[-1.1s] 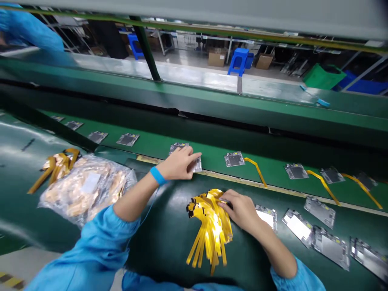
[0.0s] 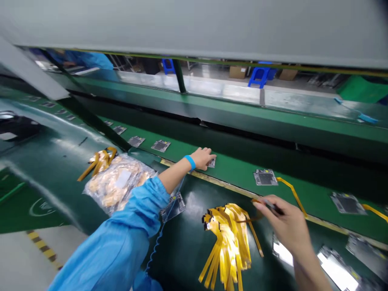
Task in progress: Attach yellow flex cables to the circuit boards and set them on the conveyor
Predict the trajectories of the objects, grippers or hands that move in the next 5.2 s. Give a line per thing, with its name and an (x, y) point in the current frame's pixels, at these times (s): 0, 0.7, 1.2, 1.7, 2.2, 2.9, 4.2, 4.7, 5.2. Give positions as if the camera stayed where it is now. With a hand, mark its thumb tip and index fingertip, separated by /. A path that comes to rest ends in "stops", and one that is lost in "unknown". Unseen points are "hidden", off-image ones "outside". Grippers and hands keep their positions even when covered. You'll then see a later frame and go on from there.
circuit board with metal shield: (210, 162) (211, 195) (215, 186) (217, 185) (217, 187) (215, 186) (211, 186) (213, 185) (223, 188)
yellow flex cable: (246, 220) (233, 211) (236, 206) (229, 210) (225, 211) (224, 211) (227, 215) (227, 215) (238, 210)
thin black pry tool: (272, 209) (240, 195) (238, 189) (231, 192) (227, 191) (225, 191) hidden hidden (236, 184)
left hand: (206, 167)/(216, 157) (213, 198)/(219, 184) (216, 192)/(213, 195) (218, 192)/(214, 194) (211, 198)/(214, 198) (215, 209)/(217, 198) (221, 211)/(221, 196) (216, 208)/(220, 196) (203, 187)/(219, 186)
right hand: (255, 204)/(257, 208) (229, 199)/(230, 199) (231, 187)/(230, 193) (227, 191)/(226, 197) (226, 192)/(225, 197) (224, 191)/(222, 195) (222, 189)/(221, 193) (222, 192)/(222, 194) (236, 185)/(235, 185)

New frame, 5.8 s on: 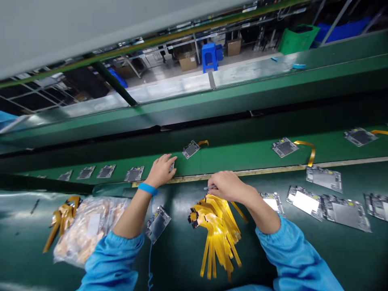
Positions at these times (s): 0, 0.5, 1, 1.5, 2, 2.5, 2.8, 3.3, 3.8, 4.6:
circuit board with metal shield: (170, 167) (169, 164) (158, 168) (89, 183) (86, 184) (105, 185) (136, 178) (147, 173) (149, 177) (157, 175)
yellow flex cable: hidden hidden hidden hidden hidden (206, 199) (202, 192) (227, 220) (220, 205) (218, 195)
thin black pry tool: (210, 188) (207, 189) (203, 191) (193, 188) (202, 190) (213, 193) (206, 172) (217, 186) (228, 199) (228, 199)
left hand: (174, 168)/(177, 157) (169, 171)/(176, 157) (172, 167)/(172, 163) (161, 156)/(164, 153) (159, 156)/(163, 156) (162, 159)/(165, 164) (176, 162)/(180, 164) (176, 160)/(178, 166) (180, 161)/(182, 166) (187, 165)/(188, 169)
right hand: (211, 191)/(212, 194) (213, 207)/(211, 200) (204, 193)/(203, 192) (198, 190)/(194, 190) (212, 203)/(212, 199) (207, 195)/(211, 199) (200, 174)/(206, 180) (218, 190)/(227, 197) (228, 186)/(234, 188) (223, 177)/(225, 181)

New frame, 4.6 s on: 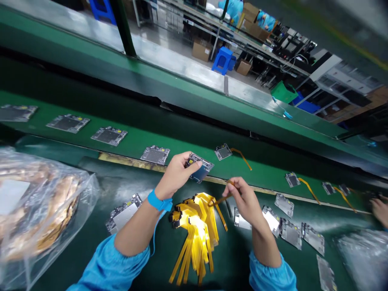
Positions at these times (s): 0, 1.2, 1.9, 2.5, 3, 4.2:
circuit board with metal shield: (199, 167) (226, 166) (206, 170) (206, 172) (206, 174) (229, 163)
circuit board with metal shield: (155, 154) (155, 154) (155, 154) (155, 154) (155, 154) (195, 163)
yellow flex cable: (217, 200) (227, 171) (222, 176) (217, 178) (222, 183) (244, 168)
left hand: (205, 162)/(199, 166) (213, 172)/(216, 174) (204, 174)/(203, 175) (204, 176)/(203, 178) (207, 180)/(203, 179) (191, 163)/(193, 157)
right hand: (229, 185)/(227, 189) (217, 173)/(217, 170) (217, 177)/(216, 182) (213, 177)/(212, 184) (212, 181)/(211, 188) (234, 164)/(235, 161)

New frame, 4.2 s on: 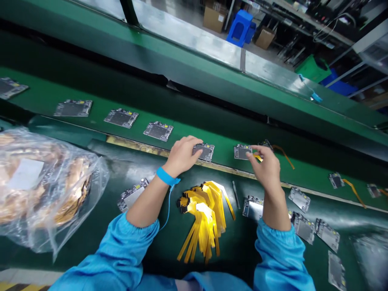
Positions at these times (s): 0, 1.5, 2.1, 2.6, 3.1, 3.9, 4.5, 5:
circuit board with metal shield: (243, 152) (295, 163) stops
circuit board with metal shield: (203, 151) (215, 149) (222, 150) (229, 158) (231, 163) (232, 165) (230, 168) (233, 168)
yellow flex cable: (258, 158) (315, 174) stops
yellow flex cable: hidden (228, 181) (244, 182) (282, 166) (268, 166) (264, 168) (270, 185) (271, 185)
left hand: (199, 150)/(202, 144) (212, 149)/(208, 153) (214, 150)/(212, 152) (219, 158)/(214, 162) (221, 164)/(215, 169) (221, 166)/(213, 170) (222, 171)/(214, 171) (223, 172)/(211, 170)
right hand: (247, 153)/(249, 149) (213, 175)/(212, 177) (214, 179)/(211, 182) (239, 169)/(233, 173) (234, 169)/(229, 173) (232, 170)/(228, 174) (231, 173)/(228, 179) (232, 174)/(229, 180)

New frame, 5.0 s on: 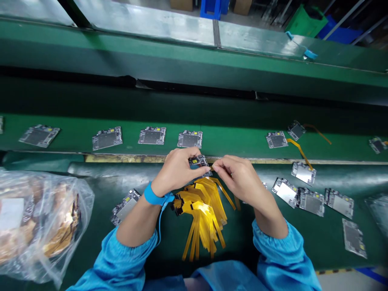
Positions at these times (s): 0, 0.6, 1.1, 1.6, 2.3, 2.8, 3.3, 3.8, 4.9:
circuit board with metal shield: (199, 166) (213, 145) (222, 141) stops
circuit board with metal shield: (190, 139) (190, 139) (193, 141) (185, 156) (167, 145) (166, 145) (181, 147) (181, 148) (193, 156)
yellow flex cable: (230, 183) (233, 145) (244, 149) stops
yellow flex cable: hidden hidden hidden hidden hidden (182, 191) (190, 181) (190, 181) (206, 163)
left hand: (207, 167)/(193, 167) (194, 147)/(192, 137) (189, 145)/(189, 139) (200, 156)/(199, 156) (173, 133)/(169, 140) (185, 139)/(182, 137) (193, 146)/(195, 146) (194, 146)/(196, 145) (200, 156)/(204, 149)
right hand: (216, 166)/(215, 174) (234, 141)/(234, 143) (206, 146)/(211, 134) (199, 156)/(202, 152) (199, 189)/(204, 189) (198, 188)/(196, 190) (200, 172)/(199, 172) (200, 171)/(199, 173) (219, 160)/(216, 164)

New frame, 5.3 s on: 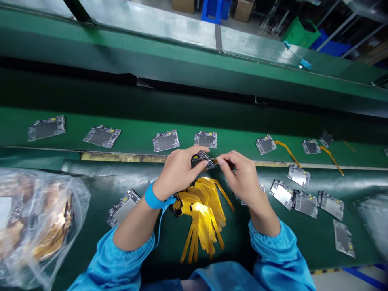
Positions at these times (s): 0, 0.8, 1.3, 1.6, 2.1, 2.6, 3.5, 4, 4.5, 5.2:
circuit board with metal shield: (203, 160) (203, 162) (205, 162) (242, 138) (258, 137) stops
circuit board with metal shield: (206, 140) (206, 140) (206, 140) (206, 140) (223, 143) (206, 162) (213, 158) (204, 150) (192, 147) (199, 158)
yellow flex cable: (219, 161) (221, 164) (224, 164) (266, 135) (294, 147) stops
yellow flex cable: hidden hidden hidden hidden hidden hidden hidden hidden (193, 186) (228, 176)
left hand: (205, 161)/(209, 152) (209, 164)/(207, 163) (211, 163)/(210, 153) (204, 154)/(202, 138) (203, 154)/(204, 144) (211, 166)/(214, 154) (210, 159)/(218, 159) (206, 153)/(210, 148) (196, 146)/(194, 151) (204, 159)/(201, 163)
right hand: (219, 159)/(217, 164) (216, 162)/(215, 167) (221, 162)/(217, 164) (259, 136)/(259, 134) (228, 150)/(234, 138) (215, 161)/(217, 150) (223, 160)/(219, 157) (217, 160)/(217, 153) (199, 189)/(201, 188) (218, 163)/(215, 166)

